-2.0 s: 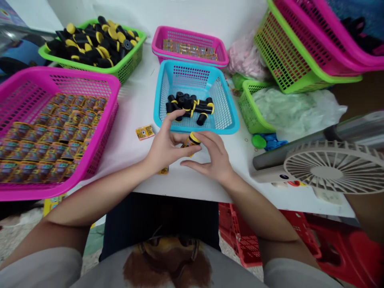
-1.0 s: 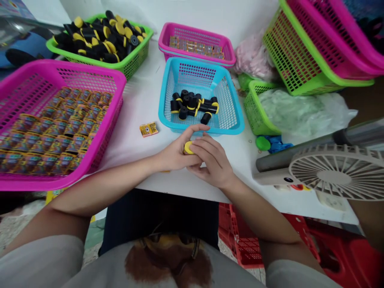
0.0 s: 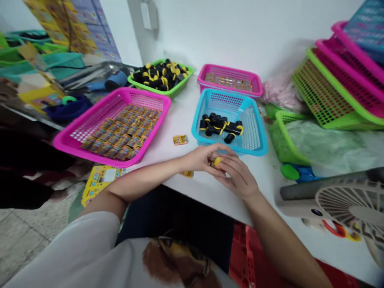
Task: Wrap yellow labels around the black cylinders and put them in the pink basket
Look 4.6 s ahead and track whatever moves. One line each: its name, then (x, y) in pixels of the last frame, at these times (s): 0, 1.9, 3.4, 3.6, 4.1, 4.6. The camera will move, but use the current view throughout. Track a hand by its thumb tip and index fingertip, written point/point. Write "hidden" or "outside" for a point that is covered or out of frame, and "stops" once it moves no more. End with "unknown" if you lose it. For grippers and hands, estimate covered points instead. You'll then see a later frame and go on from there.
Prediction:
black cylinder with yellow cap: hidden (230, 135) (246, 139) (242, 142) (243, 143) (234, 145)
yellow printed label sleeve: (188, 174) (188, 174) (221, 147) (218, 146) (220, 152) (219, 148)
right hand: (215, 173)/(218, 165) (226, 141)/(228, 136) (250, 140)/(247, 129) (245, 142)/(242, 132) (253, 142)/(234, 145) (243, 144)/(228, 159)

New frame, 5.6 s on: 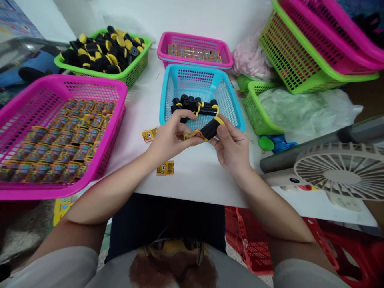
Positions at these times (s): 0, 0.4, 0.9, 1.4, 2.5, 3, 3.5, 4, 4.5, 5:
black cylinder with yellow cap: (211, 128) (218, 126) (219, 126) (208, 131) (204, 136) (203, 141) (202, 136) (198, 138) (189, 151) (187, 147)
yellow printed label sleeve: (196, 136) (199, 138) (202, 141) (196, 138) (196, 140) (191, 144) (192, 141) (193, 141) hidden hidden
left hand: (204, 142)/(193, 121) (203, 142)/(197, 121) (197, 145)/(203, 121) (204, 144)/(196, 107) (207, 148)/(193, 118) (205, 152)/(193, 127) (206, 148)/(195, 121) (208, 148)/(191, 120) (201, 164)/(203, 135) (199, 153)/(190, 131)
right hand: (220, 127)/(214, 115) (231, 123)/(219, 120) (233, 122)/(217, 122) (211, 136)/(208, 122) (210, 135)/(207, 125) (208, 148)/(206, 133) (209, 140)/(208, 126) (193, 151)/(199, 131) (186, 164)/(186, 151) (189, 157)/(181, 155)

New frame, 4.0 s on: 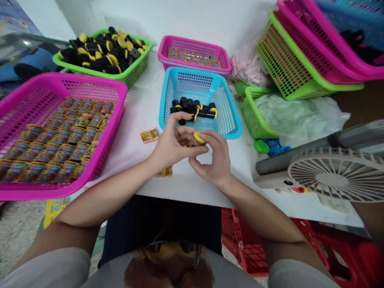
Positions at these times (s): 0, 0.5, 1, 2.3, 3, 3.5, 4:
black cylinder with yellow cap: (197, 140) (188, 153) (186, 148) hidden hidden hidden hidden
black cylinder with yellow cap: hidden hidden hidden hidden (197, 120) (212, 135) (215, 129)
yellow printed label sleeve: (164, 171) (164, 171) (164, 171) (164, 171) (164, 177) (171, 166) (181, 159)
left hand: (207, 150)/(190, 122) (200, 166)/(202, 137) (197, 154)/(190, 133) (59, 109)/(51, 116) (163, 202)/(172, 191) (164, 175)/(173, 172) (184, 157)/(181, 158)
right hand: (192, 153)/(198, 134) (185, 166)/(186, 153) (188, 159)/(180, 156) (212, 119)/(206, 117) (194, 128)/(191, 123) (199, 146)/(217, 129) (213, 137)/(222, 120)

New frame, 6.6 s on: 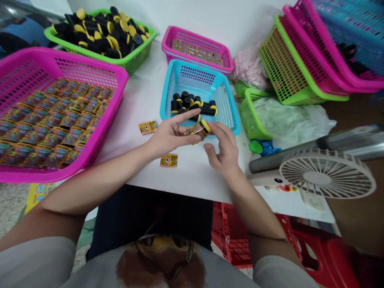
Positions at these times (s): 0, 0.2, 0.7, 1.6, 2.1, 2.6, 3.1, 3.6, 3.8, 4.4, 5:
black cylinder with yellow cap: (200, 130) (196, 132) (188, 146) (194, 144) (89, 60) hidden hidden hidden hidden hidden hidden
yellow printed label sleeve: (196, 132) (193, 136) (185, 148) (190, 147) hidden hidden hidden hidden hidden hidden hidden
black cylinder with yellow cap: hidden hidden hidden hidden hidden hidden (193, 114) (209, 123) (208, 125) (224, 118) (222, 131)
yellow printed label sleeve: (169, 160) (169, 160) (169, 160) (169, 160) (169, 160) (169, 160) (167, 166) (172, 164) (175, 163) (199, 136) (199, 139)
left hand: (202, 140)/(200, 110) (202, 144)/(200, 110) (202, 161)/(209, 126) (203, 153)/(201, 140) (110, 79)/(97, 69) (110, 88)/(109, 88) (168, 194)/(174, 179) (165, 177)/(177, 173) (161, 170)/(175, 167) (205, 137)/(202, 130) (198, 134)/(197, 138)
right hand: (203, 145)/(205, 124) (190, 148)/(199, 127) (184, 160)/(190, 143) (193, 152)/(196, 146) (197, 154)/(193, 159) (209, 118)/(201, 117) (197, 121)/(193, 114) (209, 133)/(212, 122) (208, 132)/(209, 121) (221, 127)/(230, 113) (230, 136)/(226, 123)

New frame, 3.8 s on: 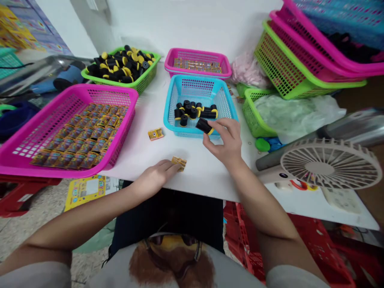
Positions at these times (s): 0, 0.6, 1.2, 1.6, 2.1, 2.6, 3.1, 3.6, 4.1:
black cylinder with yellow cap: (205, 126) (218, 119) (215, 130) (209, 132) (209, 132) (198, 138) (204, 137) (194, 139) (185, 142)
yellow printed label sleeve: (179, 163) (195, 135) (193, 136) (188, 133) (189, 132) (188, 136) (192, 135) hidden hidden
left hand: (167, 170)/(180, 167) (201, 137)/(199, 131) (193, 135)/(197, 139) (191, 128)/(197, 132) (192, 129)/(198, 130) (199, 146)/(201, 127) (199, 141)/(196, 125) unknown
right hand: (206, 133)/(205, 123) (217, 127)/(223, 114) (221, 134)/(219, 123) (213, 136)/(215, 125) (212, 136)/(212, 126) (201, 147)/(202, 132) (199, 140)/(198, 124) unknown

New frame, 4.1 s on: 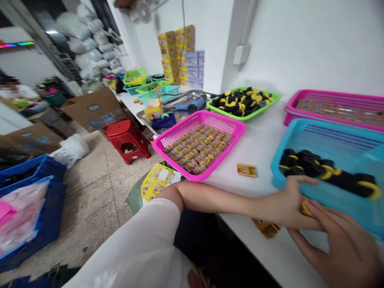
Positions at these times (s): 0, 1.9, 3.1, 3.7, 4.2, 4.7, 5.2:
black cylinder with yellow cap: hidden (347, 181) outside outside (364, 220) (357, 213) (337, 221)
yellow printed label sleeve: (266, 227) (266, 227) (370, 217) (338, 216) (329, 210) (331, 208) (326, 222)
right hand: (285, 219)/(301, 213) (328, 182)/(324, 172) outside outside (372, 235)/outside (370, 226)/(380, 215) (309, 228)/(359, 220)

